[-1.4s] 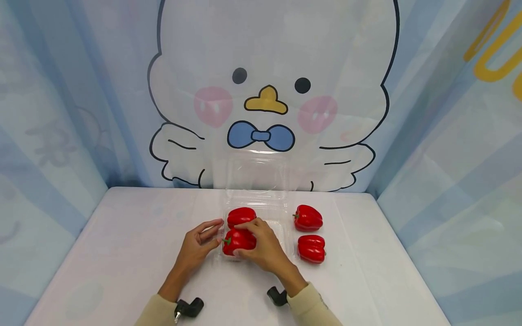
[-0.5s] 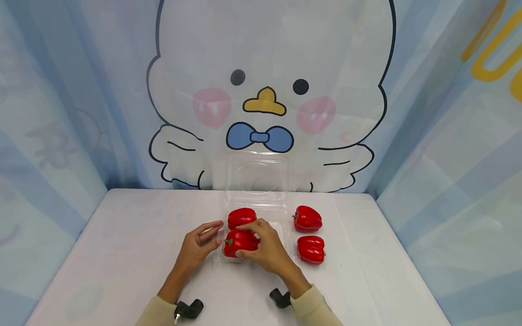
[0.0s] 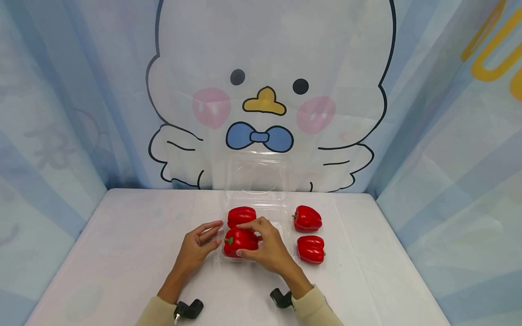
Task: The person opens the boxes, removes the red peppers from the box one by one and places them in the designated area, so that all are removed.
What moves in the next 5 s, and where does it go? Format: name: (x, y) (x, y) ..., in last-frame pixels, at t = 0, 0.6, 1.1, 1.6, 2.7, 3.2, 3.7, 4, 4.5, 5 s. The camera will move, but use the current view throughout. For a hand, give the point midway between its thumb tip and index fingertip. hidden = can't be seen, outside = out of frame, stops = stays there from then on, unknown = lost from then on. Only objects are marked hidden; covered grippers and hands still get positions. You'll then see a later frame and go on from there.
red bell pepper: (241, 242) (243, 240) (251, 235) (264, 228) (291, 221) (302, 218) (310, 216) (317, 213) (327, 212) (334, 211)
right hand: (239, 237) (241, 234) (250, 230) (263, 225) (293, 217) (304, 213) (312, 211) (318, 209) (329, 207) (336, 207)

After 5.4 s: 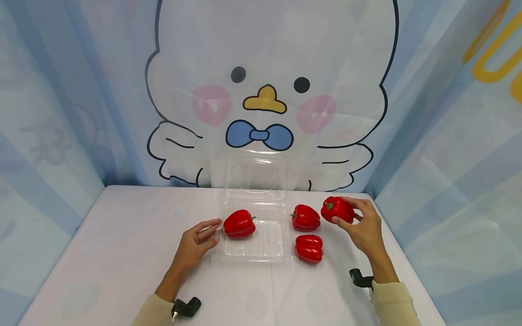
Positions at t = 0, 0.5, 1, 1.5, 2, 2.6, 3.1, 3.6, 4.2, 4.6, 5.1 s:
red bell pepper: (337, 210) (340, 211) (342, 214) (344, 218) stops
right hand: (339, 207) (341, 208) (342, 211) (343, 214) (345, 213) (346, 214) (341, 206) (328, 204) (311, 209) (301, 212) (289, 216)

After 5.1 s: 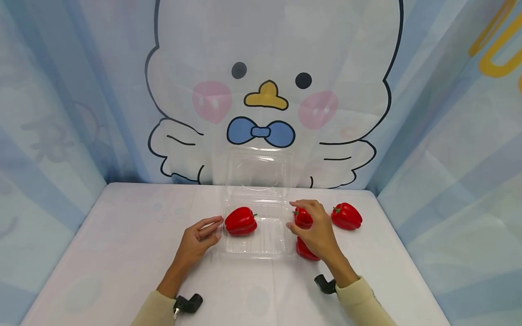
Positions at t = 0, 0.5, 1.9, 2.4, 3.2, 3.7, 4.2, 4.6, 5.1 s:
red bell pepper: (241, 221) (241, 221) (241, 221) (241, 221) (240, 221) (240, 221) (243, 221) (249, 220) (256, 219)
right hand: (290, 214) (284, 217) (262, 221) (253, 219) (243, 217) (240, 218) (243, 218) (249, 218) (256, 217)

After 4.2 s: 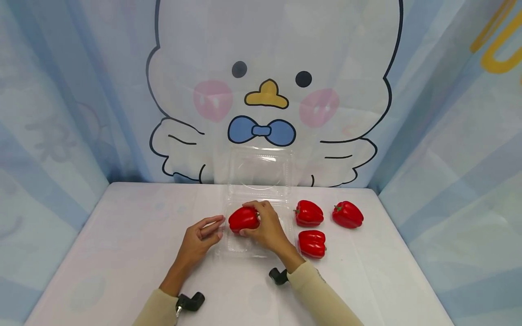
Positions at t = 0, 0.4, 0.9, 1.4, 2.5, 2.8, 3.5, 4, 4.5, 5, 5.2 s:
red bell pepper: (244, 220) (250, 219) (257, 218) (264, 216) (282, 214) (286, 215) (294, 216) (301, 216) (302, 218) (306, 216) (309, 214)
right hand: (244, 216) (251, 216) (257, 215) (264, 213) (283, 211) (286, 212) (296, 213) (303, 212) (305, 214) (309, 213) (313, 211)

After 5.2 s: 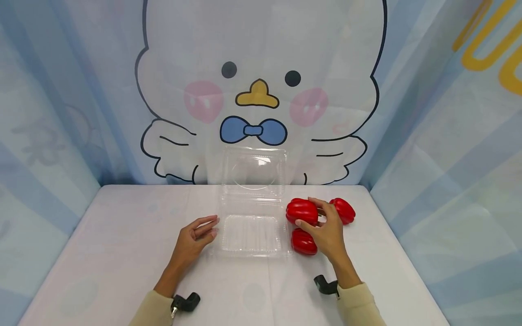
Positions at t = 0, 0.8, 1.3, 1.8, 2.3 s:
red bell pepper: (302, 212) (321, 216) (334, 223) (345, 230) (349, 235)
right hand: (305, 209) (324, 211) (338, 218) (347, 225) (352, 230)

